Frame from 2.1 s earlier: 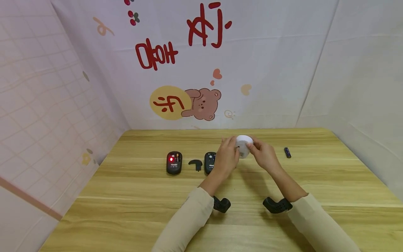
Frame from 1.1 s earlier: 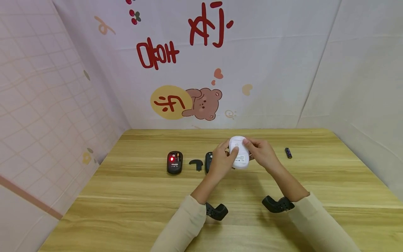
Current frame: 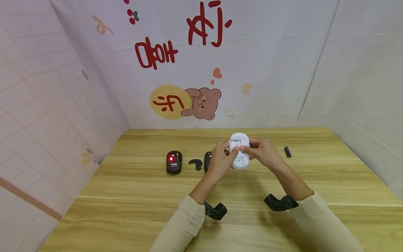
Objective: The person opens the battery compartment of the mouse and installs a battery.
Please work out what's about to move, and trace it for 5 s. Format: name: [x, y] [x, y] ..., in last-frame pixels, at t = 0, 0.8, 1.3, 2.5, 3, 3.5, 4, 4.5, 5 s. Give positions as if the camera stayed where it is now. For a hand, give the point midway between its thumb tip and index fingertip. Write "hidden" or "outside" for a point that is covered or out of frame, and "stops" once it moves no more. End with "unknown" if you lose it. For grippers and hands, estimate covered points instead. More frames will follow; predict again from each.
white battery cover: [242, 138] [244, 134] [247, 132] [267, 130] [273, 139] [272, 149] [268, 154] [267, 156] [267, 158]
right hand: [241, 146] [243, 144] [244, 143] [263, 139] [271, 147] [273, 155] [272, 158] [273, 163] [273, 164]

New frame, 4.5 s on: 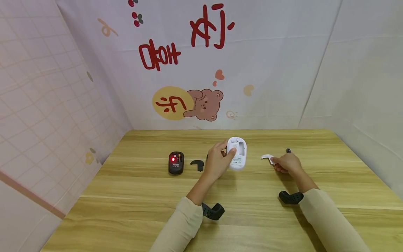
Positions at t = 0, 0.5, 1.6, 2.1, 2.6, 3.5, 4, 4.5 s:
dark blue battery: [288, 150] [288, 150] [288, 150] [288, 150] [289, 153] [291, 152] [286, 149] [275, 143]
right hand: [275, 164] [274, 166] [289, 148] [288, 154] [289, 154] [290, 154] [284, 150] [274, 143]

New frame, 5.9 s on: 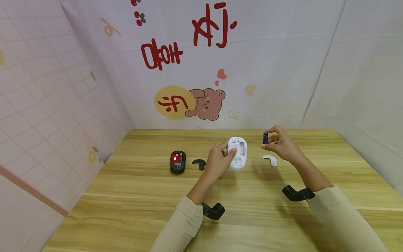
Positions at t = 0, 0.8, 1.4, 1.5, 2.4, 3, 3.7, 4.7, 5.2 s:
dark blue battery: [266, 139] [261, 141] [255, 140] [254, 140] [246, 139] [242, 147] stops
right hand: [265, 140] [261, 138] [256, 136] [255, 136] [249, 136] [242, 139] stops

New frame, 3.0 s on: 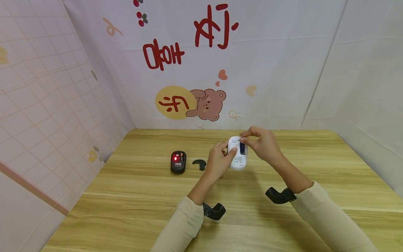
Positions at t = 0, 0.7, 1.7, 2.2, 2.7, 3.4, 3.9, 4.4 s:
right hand: [243, 140] [243, 143] [241, 143] [241, 142] [242, 142] [245, 139] [247, 137] [255, 132]

